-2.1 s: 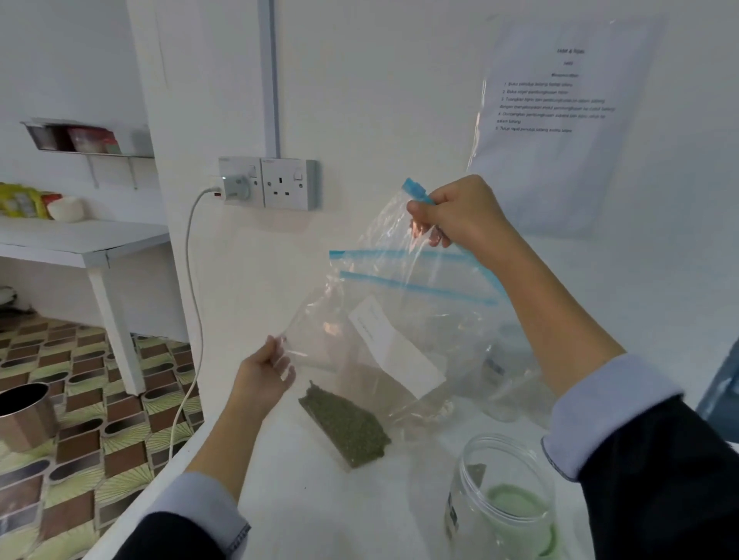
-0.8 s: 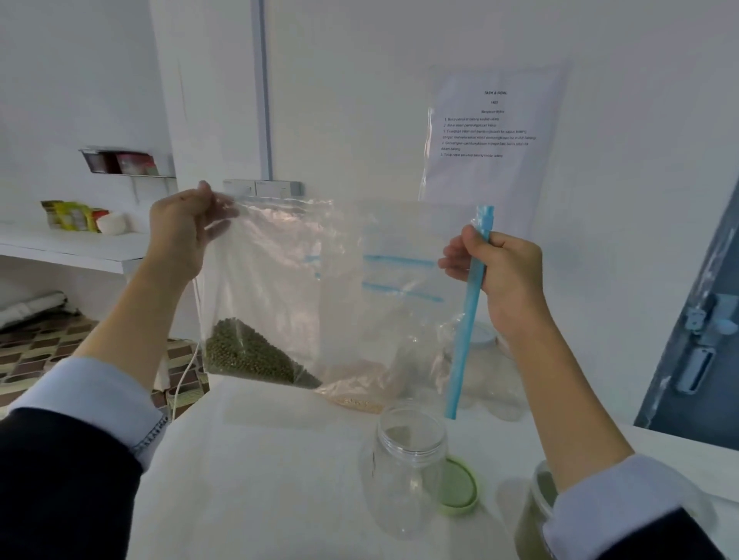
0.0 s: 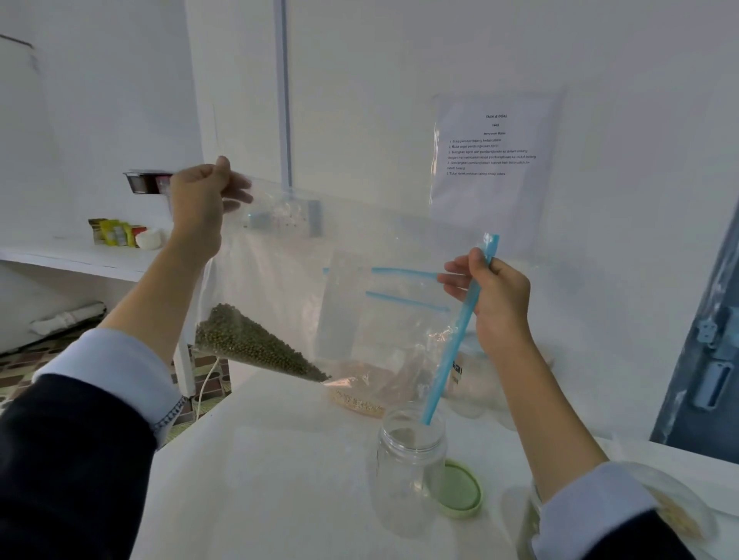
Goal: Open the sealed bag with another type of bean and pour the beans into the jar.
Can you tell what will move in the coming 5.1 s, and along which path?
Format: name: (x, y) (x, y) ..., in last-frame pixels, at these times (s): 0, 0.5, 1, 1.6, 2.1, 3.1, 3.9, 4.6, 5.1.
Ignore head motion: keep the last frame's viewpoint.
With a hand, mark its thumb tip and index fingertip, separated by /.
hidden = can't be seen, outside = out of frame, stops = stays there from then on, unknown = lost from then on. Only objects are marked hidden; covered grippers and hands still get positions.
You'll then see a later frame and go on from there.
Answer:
clear zip bag with blue seal for green mung beans: (333, 294) (334, 303) (327, 314) (332, 309) (328, 304) (301, 299) (302, 302) (307, 301) (312, 304)
left hand: (222, 158)/(242, 180) (240, 159)/(254, 184) (222, 162)/(240, 187) (247, 146)/(263, 176) (237, 144)/(258, 171) (186, 155)/(208, 179) (188, 157)/(210, 181) (196, 155)/(216, 181) (210, 164)/(225, 187)
right hand: (474, 249)/(458, 261) (477, 281)/(465, 284) (469, 286)/(459, 293) (477, 290)/(471, 298) (466, 279)/(461, 288) (435, 254)/(424, 260) (434, 257)/(424, 263) (436, 258)/(426, 263) (437, 262)/(429, 268)

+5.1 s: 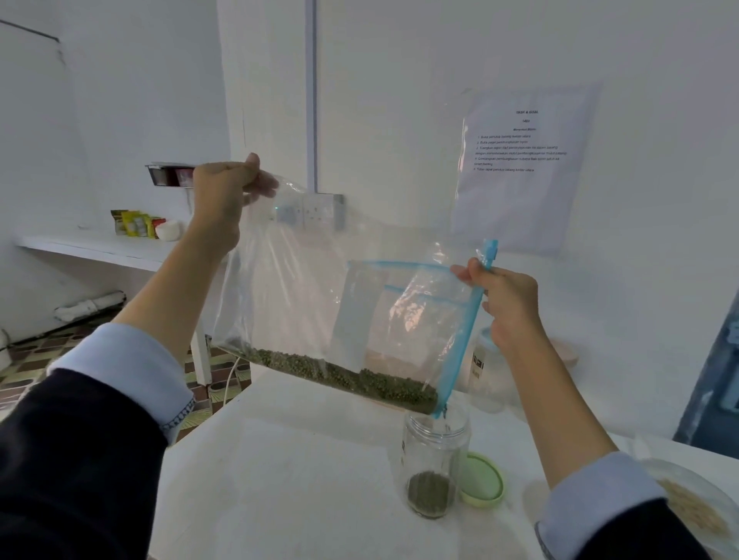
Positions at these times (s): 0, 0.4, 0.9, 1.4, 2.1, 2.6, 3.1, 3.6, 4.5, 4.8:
left hand: (255, 157)/(269, 179) (260, 157)/(273, 178) (258, 158)/(272, 178) (268, 159)/(280, 178) (266, 150)/(279, 171) (267, 153)/(278, 174) (269, 153)/(281, 172) (271, 154)/(281, 175) (273, 148)/(288, 168) (270, 139)/(289, 167)
right hand: (471, 256)/(462, 262) (471, 257)/(462, 264) (472, 257)/(465, 264) (471, 259)/(464, 267) (476, 261)/(467, 268) (480, 265)/(470, 272) (482, 264)/(475, 272) (482, 266)/(476, 274) (482, 268)/(478, 276) (488, 268)/(488, 277)

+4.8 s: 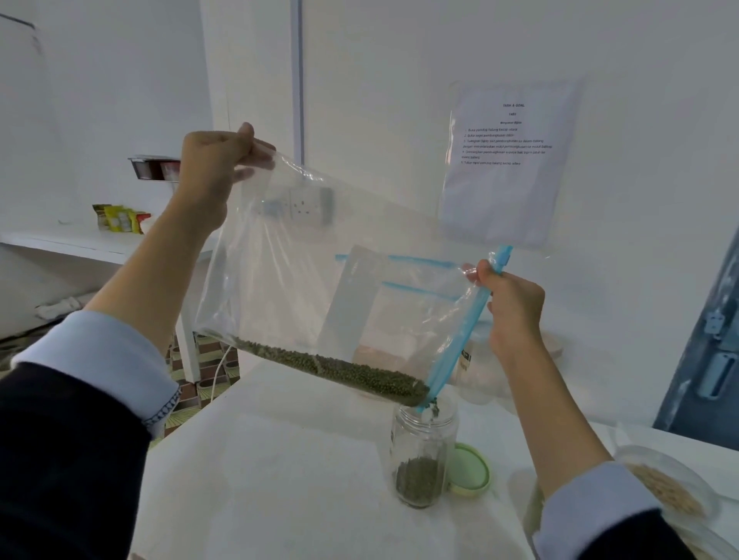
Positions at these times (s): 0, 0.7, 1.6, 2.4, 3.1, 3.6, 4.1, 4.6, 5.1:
left hand: (252, 128)/(272, 157) (247, 131)/(264, 158) (254, 134)/(268, 160) (260, 133)/(273, 157) (257, 136)/(269, 160) (263, 139)/(278, 163) (260, 134)/(271, 160) (267, 130)/(280, 154) (269, 127)/(282, 153)

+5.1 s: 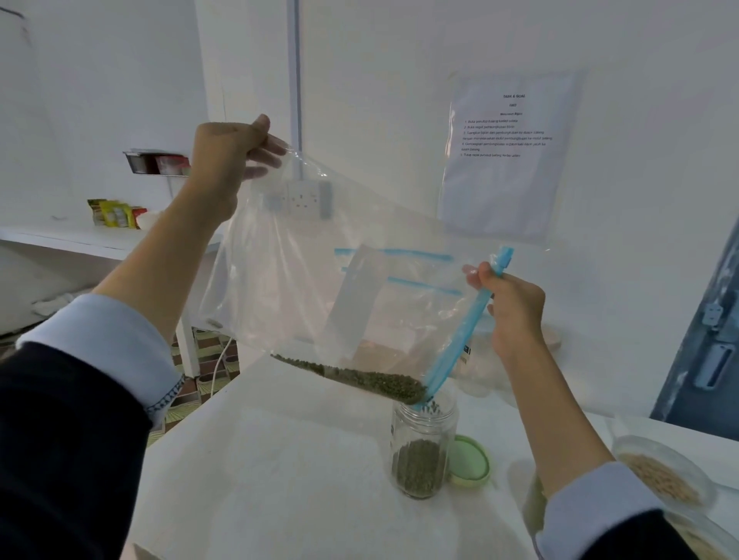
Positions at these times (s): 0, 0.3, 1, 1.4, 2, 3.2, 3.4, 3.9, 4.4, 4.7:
clear zip bag with blue seal for green mung beans: (348, 281) (349, 278) (351, 279) (358, 280) (356, 284) (369, 277) (369, 278) (368, 280) stops
left hand: (267, 119)/(281, 145) (269, 115)/(281, 144) (274, 118)/(286, 145) (281, 120)/(294, 147) (282, 120)/(293, 147) (297, 115)/(307, 141) (298, 114)/(308, 141) (310, 204)/(317, 154) (285, 198)/(288, 213) (278, 192)/(279, 213)
right hand: (480, 261)/(475, 268) (482, 262)/(476, 268) (487, 263)/(480, 269) (490, 264)/(486, 270) (489, 266)/(483, 271) (496, 271)/(490, 276) (495, 271)/(486, 276) (499, 270)/(493, 276) (496, 277)/(487, 285) (502, 274)/(494, 284)

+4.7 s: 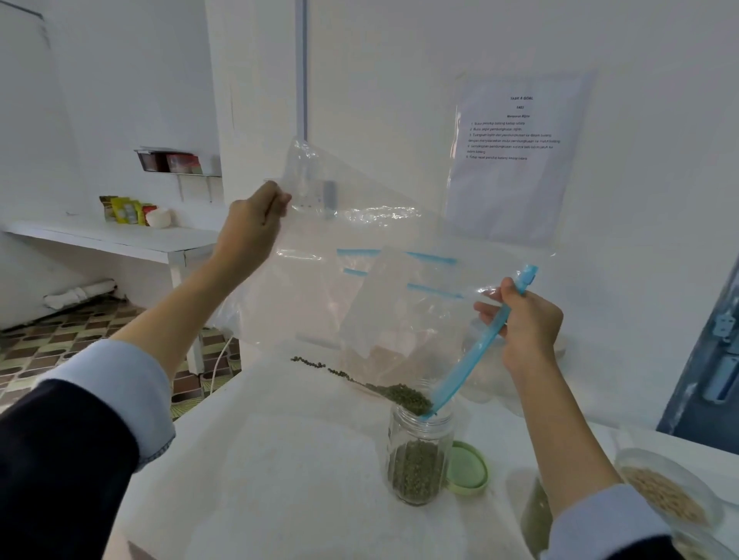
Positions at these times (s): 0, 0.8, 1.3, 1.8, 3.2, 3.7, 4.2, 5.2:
clear zip bag with blue seal for green mung beans: (364, 286) (370, 283) (375, 280) (379, 280) (381, 285) (381, 290) (383, 291) (387, 286)
left hand: (278, 191)/(279, 212) (282, 185)/(283, 196) (292, 181)/(294, 192) (300, 179)/(305, 193) (315, 189)/(301, 202) (305, 199)/(308, 202) (293, 241)/(294, 245) (298, 250)/(294, 242)
right hand: (504, 279)/(495, 289) (502, 285)/(494, 296) (511, 285)/(498, 295) (511, 285)/(499, 294) (520, 297)/(509, 306) (520, 298)/(509, 308) (518, 297)/(506, 307) (514, 297)/(502, 305)

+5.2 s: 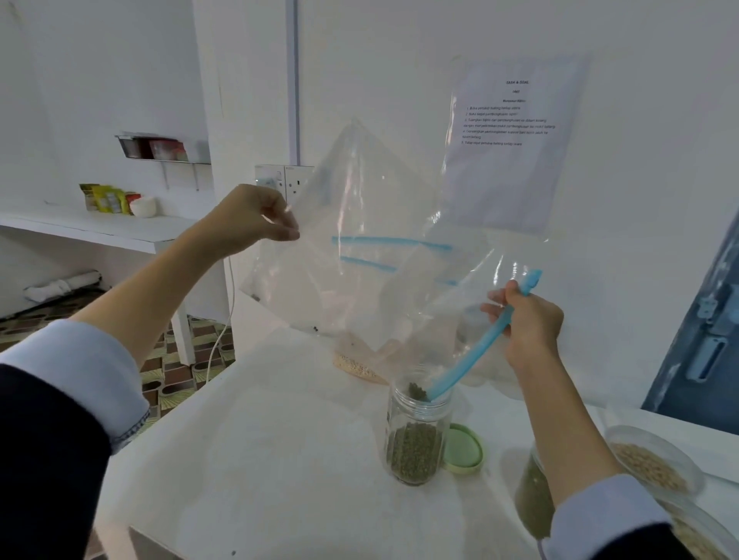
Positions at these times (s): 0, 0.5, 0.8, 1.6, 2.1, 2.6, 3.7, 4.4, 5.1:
clear zip bag with blue seal for green mung beans: (386, 271) (384, 273) (385, 277) (383, 287) (385, 280) (388, 277) (426, 254) stops
left hand: (295, 236)/(292, 228) (288, 236)/(289, 231) (288, 238)/(297, 233) (274, 265)/(267, 263) (275, 273)/(265, 263) (280, 264)/(276, 260) (326, 201)/(332, 197) (338, 188)/(344, 184) (342, 182)/(347, 178)
right hand: (510, 281)/(500, 289) (511, 282)/(499, 290) (515, 285)/(504, 291) (510, 286)/(500, 294) (517, 291)/(503, 299) (516, 296)/(506, 302) (526, 309)/(519, 311) (529, 307)/(524, 308) (530, 310)/(525, 313)

